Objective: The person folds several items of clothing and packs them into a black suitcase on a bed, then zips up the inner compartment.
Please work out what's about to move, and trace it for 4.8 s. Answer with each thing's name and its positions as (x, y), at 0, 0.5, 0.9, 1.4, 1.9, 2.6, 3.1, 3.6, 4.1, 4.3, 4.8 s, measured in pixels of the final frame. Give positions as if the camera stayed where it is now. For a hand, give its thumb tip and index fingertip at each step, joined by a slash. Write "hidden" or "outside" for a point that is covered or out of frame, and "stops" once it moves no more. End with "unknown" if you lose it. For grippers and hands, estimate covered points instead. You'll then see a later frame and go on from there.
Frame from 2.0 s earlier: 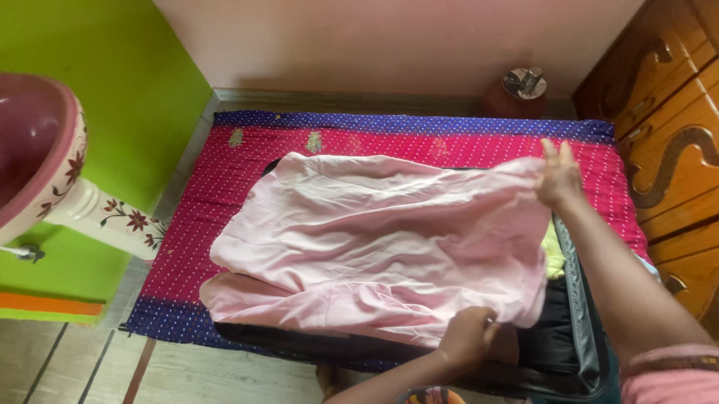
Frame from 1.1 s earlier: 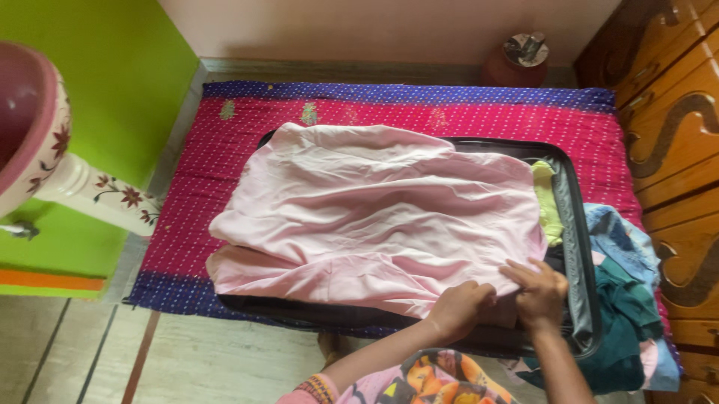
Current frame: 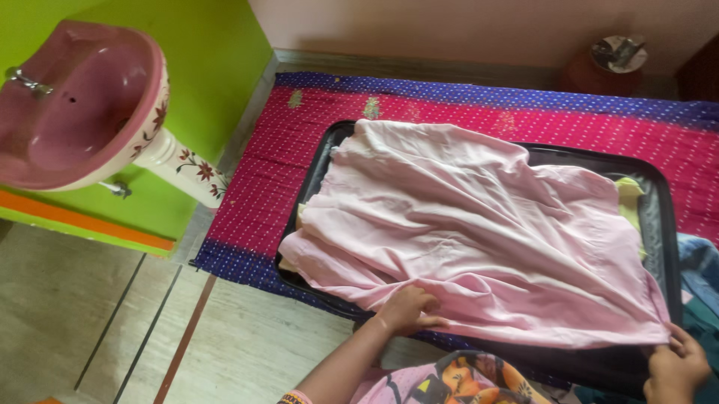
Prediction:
light pink long-sleeved shirt: (466, 233) (472, 234) (472, 232) (464, 230) (459, 224) (455, 225) (456, 231) (452, 215) (455, 209) stops
left hand: (445, 325)/(432, 311) (307, 227)/(299, 222) (320, 229)/(310, 218) (298, 207)/(296, 207) (306, 252)/(304, 245) (295, 262)/(284, 249) (291, 266)/(283, 259) (291, 209)/(292, 201) (309, 172)/(311, 168) (319, 173)/(319, 169) (336, 218)/(332, 210)
right hand: (654, 339)/(668, 317) (632, 313)/(638, 300) (618, 310)/(622, 305) (632, 320)/(636, 319) (581, 332)/(605, 331) (594, 345)/(625, 332) (598, 351)/(635, 352) (651, 302)/(647, 290) (644, 253)/(644, 251) (632, 244)/(627, 242) (628, 268)/(653, 260)

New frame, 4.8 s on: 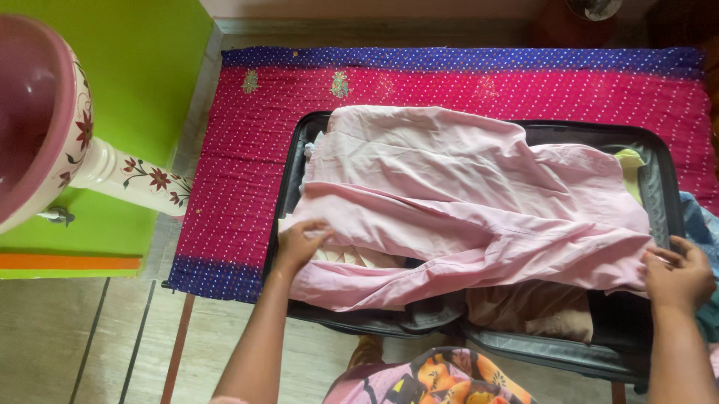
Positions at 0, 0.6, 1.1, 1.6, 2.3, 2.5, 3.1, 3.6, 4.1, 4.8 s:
light pink long-sleeved shirt: (463, 210) (458, 212) (464, 202) (463, 201) (468, 201) (470, 200) (468, 200) (470, 200) (473, 200) (479, 203)
left hand: (329, 236)/(322, 225) (319, 265)/(322, 257) (327, 193)/(323, 167) (333, 228)/(324, 214) (314, 234)/(314, 229) (324, 270)/(323, 242) (304, 192)/(288, 173) (317, 217)/(297, 207) (311, 215)/(288, 200) (298, 214)/(293, 213)
right hand: (646, 253)/(670, 241) (603, 263)/(619, 243) (627, 214)/(627, 210) (602, 247)/(604, 233) (609, 243)/(607, 233) (606, 250)/(605, 239) (604, 241)/(602, 231) (598, 236)/(606, 230) (604, 251)/(618, 242) (631, 296)/(646, 320)

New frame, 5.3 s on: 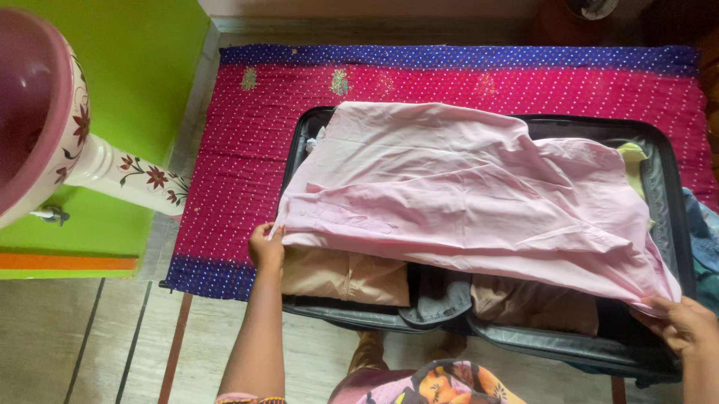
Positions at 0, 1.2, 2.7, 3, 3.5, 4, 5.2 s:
light pink long-sleeved shirt: (472, 202) (468, 239) (466, 231) (470, 234) (476, 236) (479, 240) (478, 231)
left hand: (283, 226)/(276, 225) (373, 263)/(366, 242) (352, 268)/(336, 243) (353, 268)/(337, 246) (358, 272)/(349, 241) (347, 240)/(338, 226) (342, 149)/(326, 141)
right hand: (642, 294)/(647, 293) (527, 268)/(542, 245) (498, 267)/(500, 248) (512, 223)/(518, 221) (472, 254)/(485, 222) (530, 221)/(548, 200) (612, 184)/(615, 190)

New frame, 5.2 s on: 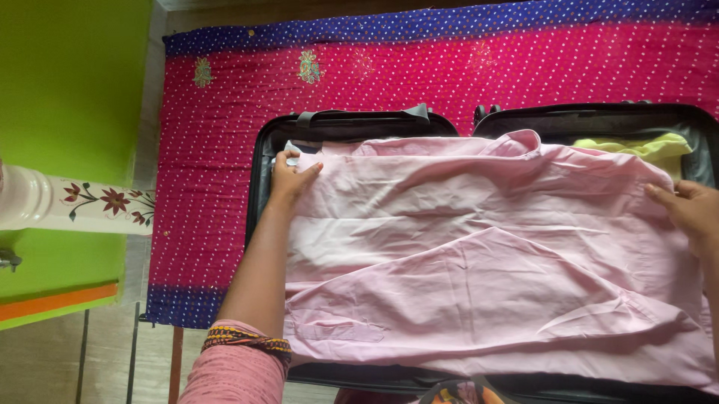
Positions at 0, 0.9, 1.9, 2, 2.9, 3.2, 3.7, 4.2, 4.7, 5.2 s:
light pink long-sleeved shirt: (489, 256) (492, 262) (489, 286) (486, 286) (489, 282) (486, 287) (488, 293) (485, 296) (498, 324) (498, 331)
left hand: (320, 168)/(300, 158) (276, 212)/(269, 185) (282, 307)/(285, 289) (279, 309)/(281, 297) (292, 205)/(270, 194) (305, 222)/(290, 205) (349, 276)/(339, 245) (428, 286)/(426, 261) (452, 316)/(449, 299) (452, 296)/(454, 298)
right hand: (645, 188)/(648, 194) (708, 199)/(701, 198) (683, 278)/(675, 267) (671, 286)/(664, 275) (637, 304)/(633, 285) (651, 296)/(648, 272) (699, 290)/(686, 264) (531, 218)/(540, 199) (548, 328)/(540, 321) (559, 374)/(548, 365)

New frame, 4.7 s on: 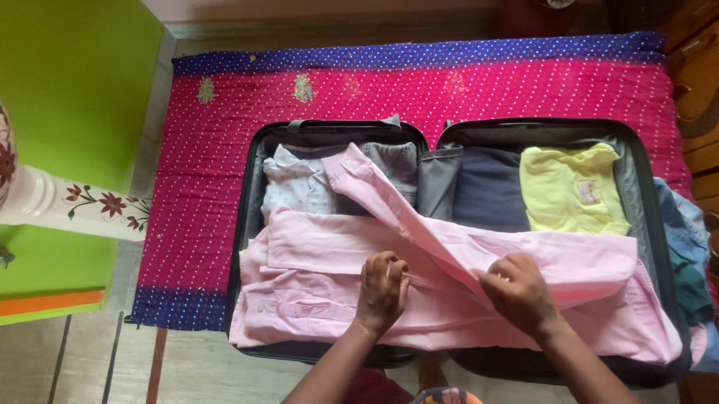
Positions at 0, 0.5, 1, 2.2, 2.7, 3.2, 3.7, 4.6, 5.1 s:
light pink long-sleeved shirt: (444, 281) (445, 287) (430, 289) (440, 288) (441, 285) (442, 283) (445, 286) (440, 286) (437, 291)
left hand: (407, 279)/(404, 263) (407, 260)/(409, 262) (388, 311)/(399, 297) (398, 317)/(408, 297) (382, 287)/(384, 285) (347, 321)/(342, 320) (301, 272)/(303, 275) (302, 313)/(312, 298) (300, 279)/(306, 267)
right hand: (483, 280)/(476, 273) (496, 323)/(485, 314) (595, 251)/(641, 252) (604, 227)/(635, 217) (544, 290)/(534, 262) (531, 287)/(533, 252) (549, 279)/(549, 261) (540, 285)/(539, 264) (558, 286)/(553, 259)

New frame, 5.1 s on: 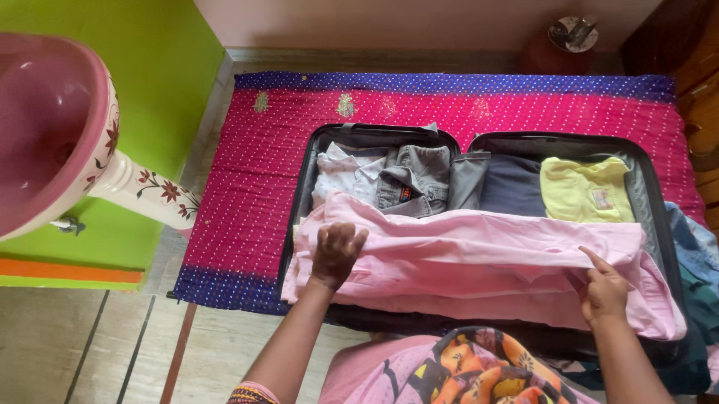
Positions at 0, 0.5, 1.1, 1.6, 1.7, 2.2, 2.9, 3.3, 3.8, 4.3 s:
light pink long-sleeved shirt: (474, 266) (475, 266) (473, 269) (470, 264) (474, 261) (477, 267) (489, 266) (483, 267) stops
left hand: (355, 243)/(362, 232) (371, 274)/(370, 264) (395, 230)/(396, 225) (380, 255)/(384, 234) (373, 252)/(382, 239) (407, 237)/(413, 207) (373, 211)/(369, 196) (311, 236)/(305, 226) (327, 218)/(319, 210) (338, 194)/(340, 195)
right hand: (585, 272)/(581, 249) (587, 286)/(596, 280) (579, 293)/(586, 286) (531, 254)/(536, 233) (512, 267)/(519, 237) (530, 247)/(542, 236) (488, 271)/(512, 248) (484, 270)/(512, 249) (488, 271)/(507, 246) (506, 295)/(515, 272)

